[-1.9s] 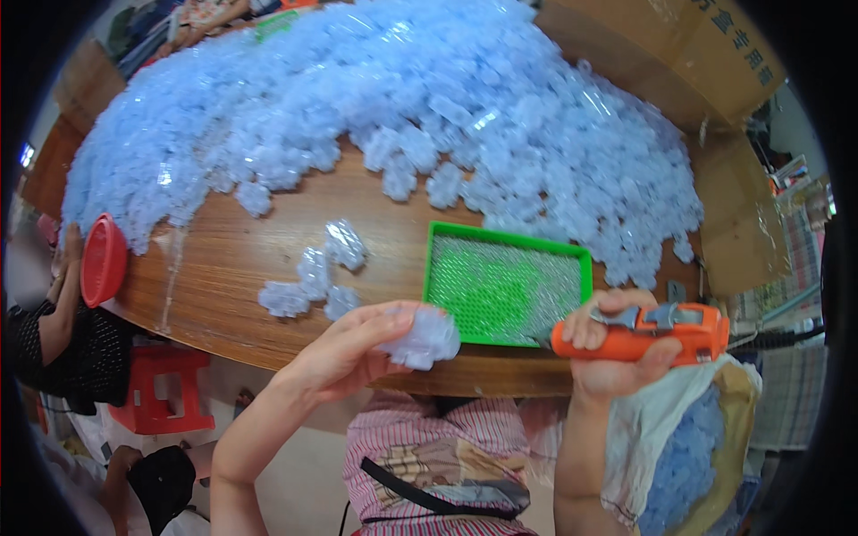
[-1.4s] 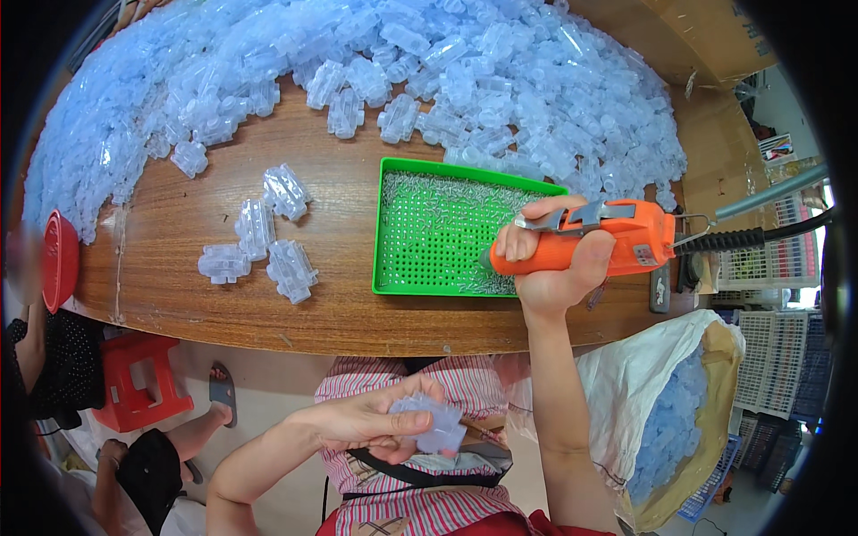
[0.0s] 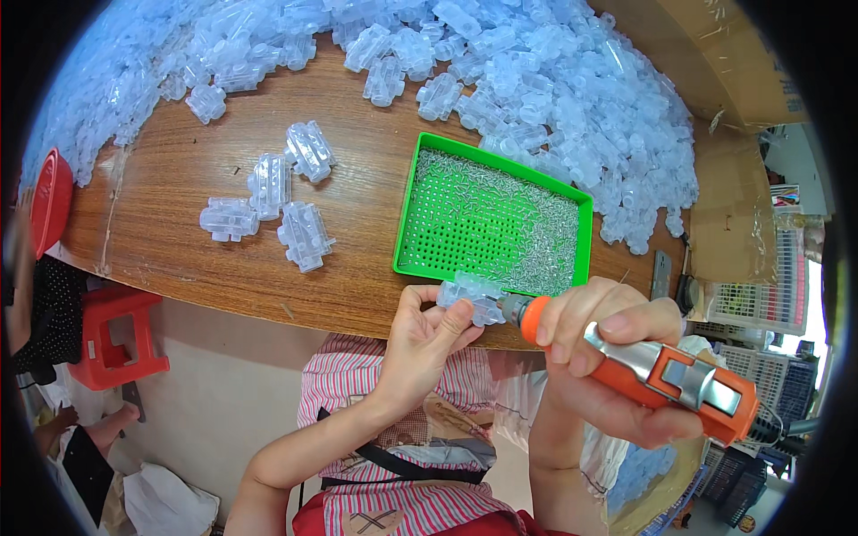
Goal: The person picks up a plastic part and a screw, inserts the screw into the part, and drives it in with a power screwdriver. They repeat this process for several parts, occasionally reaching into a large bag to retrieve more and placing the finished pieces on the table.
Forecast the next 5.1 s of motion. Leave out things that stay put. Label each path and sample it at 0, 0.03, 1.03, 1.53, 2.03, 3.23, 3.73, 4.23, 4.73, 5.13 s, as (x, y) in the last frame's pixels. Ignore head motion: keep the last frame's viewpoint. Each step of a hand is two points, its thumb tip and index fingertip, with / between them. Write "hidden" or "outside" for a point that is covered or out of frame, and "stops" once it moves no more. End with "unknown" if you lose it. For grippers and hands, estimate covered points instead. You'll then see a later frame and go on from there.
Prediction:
orange power screwdriver: (643, 367) (644, 367) (627, 329) (663, 182) (662, 186) (661, 230) (661, 246) (633, 229) (626, 233) (629, 246)
clear bluish plastic part: (472, 299) (472, 298) (470, 295) (384, 253) (311, 249) stops
clear bluish plastic part: hidden hidden hidden hidden hidden (400, 104) (371, 238) (410, 368) (454, 336) (465, 298)
left hand: (462, 300)/(448, 295) (461, 299)/(447, 295) (471, 296)/(454, 295) (378, 250)/(367, 219) (353, 193)/(333, 137) (378, 71)/(399, 76) (356, 173)/(439, 208) (391, 305)/(442, 319) (444, 352)/(458, 320) (459, 306)/(464, 295)
right hand: (690, 468)/(620, 331) (688, 470)/(618, 330) (678, 372)/(589, 277) (642, 173)/(636, 152) (620, 186)/(619, 161) (649, 202)/(619, 186) (682, 239)/(611, 211) (657, 229)/(581, 193) (654, 234)/(579, 198) (677, 266)/(594, 206)

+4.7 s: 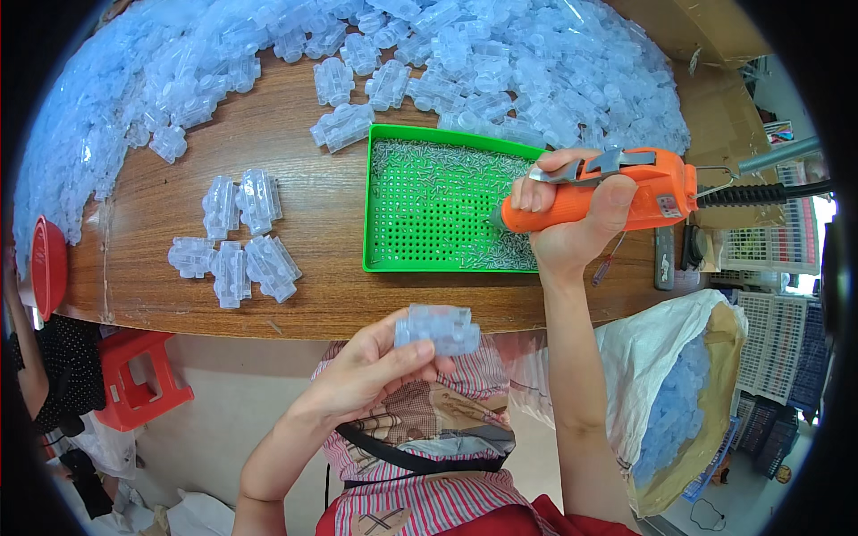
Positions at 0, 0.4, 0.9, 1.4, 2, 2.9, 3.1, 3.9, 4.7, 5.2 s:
orange power screwdriver: (603, 192) (608, 206) (609, 347) (545, 366) (677, 227) (673, 253) (661, 241) (603, 213) (608, 346) (550, 377)
clear bluish plastic part: (437, 330) (447, 288) (449, 281) (449, 280) (449, 302) (284, 220) stops
clear bluish plastic part: (342, 127) (342, 127) (342, 127) (342, 127) (342, 127) (355, 127) (327, 115) (451, 299) (455, 281) (458, 279)
left hand: (428, 347)/(444, 311) (441, 296)/(448, 283) (448, 290)/(452, 283) (452, 289)/(453, 281) (433, 307)/(430, 291) (355, 129)/(328, 105) (337, 125)/(306, 111) (446, 305)/(452, 287) (459, 288)/(451, 270) (462, 289)/(451, 269)
right hand: (633, 188)/(546, 162) (667, 222)/(562, 168) (692, 459)/(587, 308) (610, 495)/(513, 321) (762, 250)/(653, 180) (712, 258)/(628, 209) (701, 252)/(609, 195) (645, 215)/(550, 175) (676, 471)/(579, 305) (587, 496)/(508, 318)

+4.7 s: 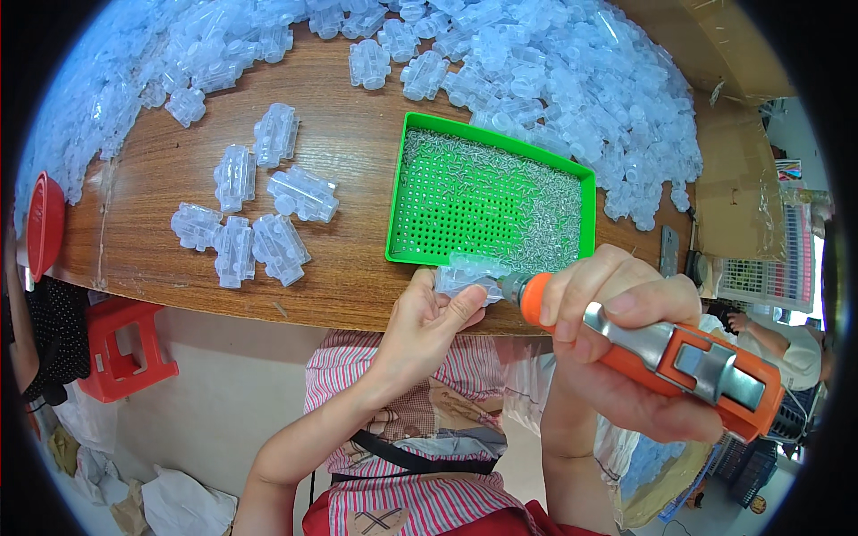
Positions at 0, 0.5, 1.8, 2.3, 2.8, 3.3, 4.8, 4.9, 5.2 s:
orange power screwdriver: (653, 351) (610, 376) (707, 60) stops
clear bluish plastic part: (303, 194) (303, 194) (303, 194) (303, 194) (303, 194) (303, 194) (413, 300) (413, 299) (414, 290)
clear bluish plastic part: (472, 279) (473, 277) (471, 312) (464, 326) (340, 270) (335, 258) (464, 291) stops
left hand: (478, 286)/(468, 267) (479, 288)/(467, 267) (464, 350)/(452, 259) (453, 354)/(446, 298) (341, 276)/(321, 233) (303, 126)/(285, 97) (392, 323)/(413, 283) (390, 322)/(411, 282) (400, 314)/(402, 280)
right hand: (690, 472)/(624, 312) (610, 495)/(551, 320) (481, 356)/(512, 290) (476, 362)/(500, 302) unknown

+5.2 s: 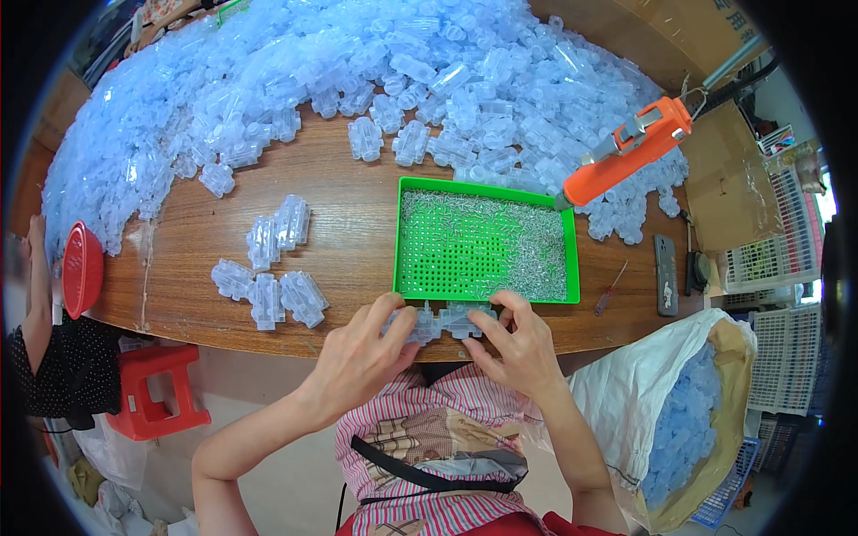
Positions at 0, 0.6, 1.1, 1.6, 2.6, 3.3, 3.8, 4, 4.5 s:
clear bluish plastic part: (291, 221) (291, 221) (324, 221) (543, 324) (531, 317) stops
handful of small screws: hidden hidden hidden hidden hidden (530, 281) (494, 258) (490, 258) (493, 273)
left hand: (409, 347)/(407, 317) (281, 248)/(263, 215) (325, 256)/(316, 186) (447, 364)/(451, 286) (444, 369)/(449, 312) (462, 229)/(474, 225) (485, 226)/(514, 225) (479, 225)/(510, 221) (476, 231)/(519, 214)
right hand: (475, 342)/(477, 315) (495, 337)/(506, 315) (465, 349)/(474, 328) (558, 320)/(551, 296) (543, 283)/(552, 258) (526, 266)/(527, 259) (510, 253)/(503, 242) (519, 253)/(510, 244) (515, 288)/(522, 275)

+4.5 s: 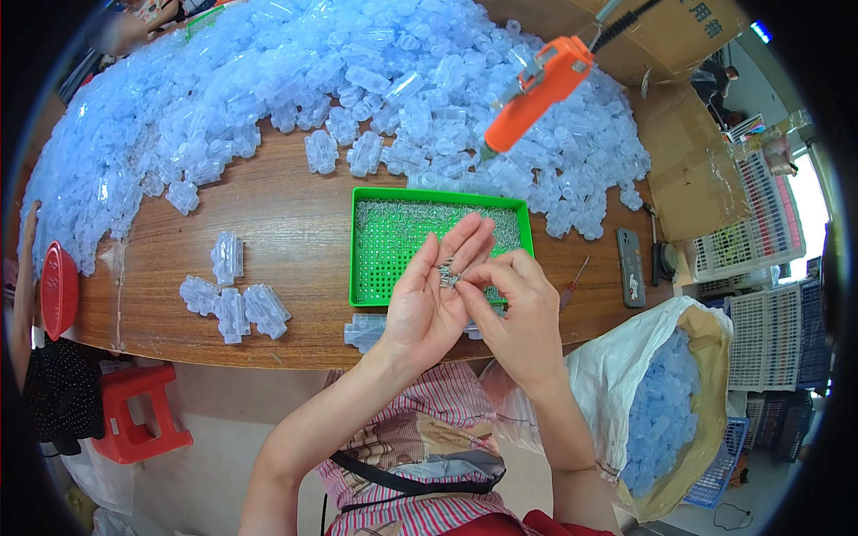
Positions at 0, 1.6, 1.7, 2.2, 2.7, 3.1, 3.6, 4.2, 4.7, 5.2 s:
handful of small screws: (448, 276) (450, 317) (451, 345) (452, 350) (453, 354) (460, 351) (462, 346) (439, 358) (444, 381) (445, 380)
left hand: (428, 236)/(472, 217) (429, 286)/(451, 292) (434, 311)/(466, 316) unknown
right hand: (470, 289)/(476, 277) (522, 323)/(524, 318) (519, 327)/(521, 321) (513, 326)/(515, 318) (515, 329)/(515, 320) (482, 358)/(489, 346) (480, 354)/(487, 344) (528, 333)/(523, 326) (495, 336)/(505, 320) (491, 339)/(498, 329)

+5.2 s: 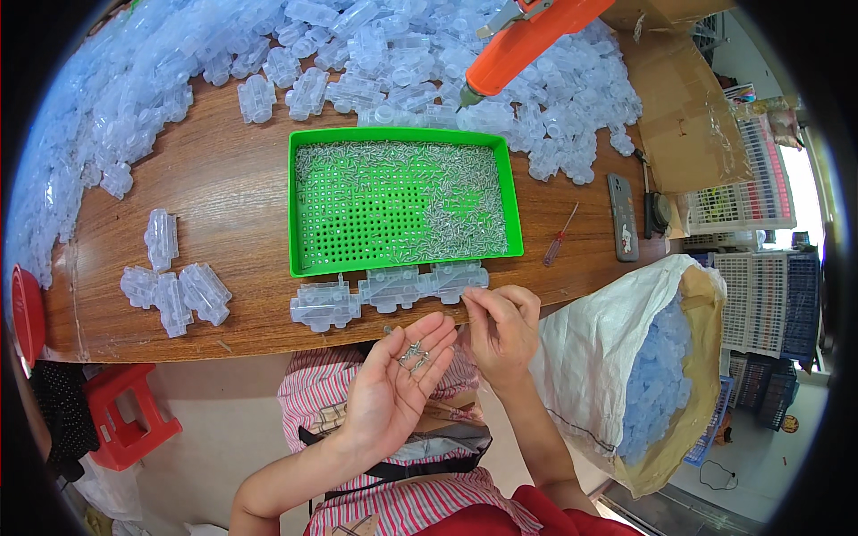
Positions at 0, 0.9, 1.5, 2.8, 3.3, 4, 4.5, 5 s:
handful of small screws: (416, 355) (417, 353) (422, 339) hidden (405, 341) (389, 345) (387, 345) (401, 341)
right hand: (468, 302)/(477, 291) (470, 301)/(480, 292) (471, 340)/(474, 330) (442, 377)/(454, 332) (452, 344)/(457, 333) (449, 295)/(454, 283) (456, 298)/(457, 286) (432, 346)/(428, 329)

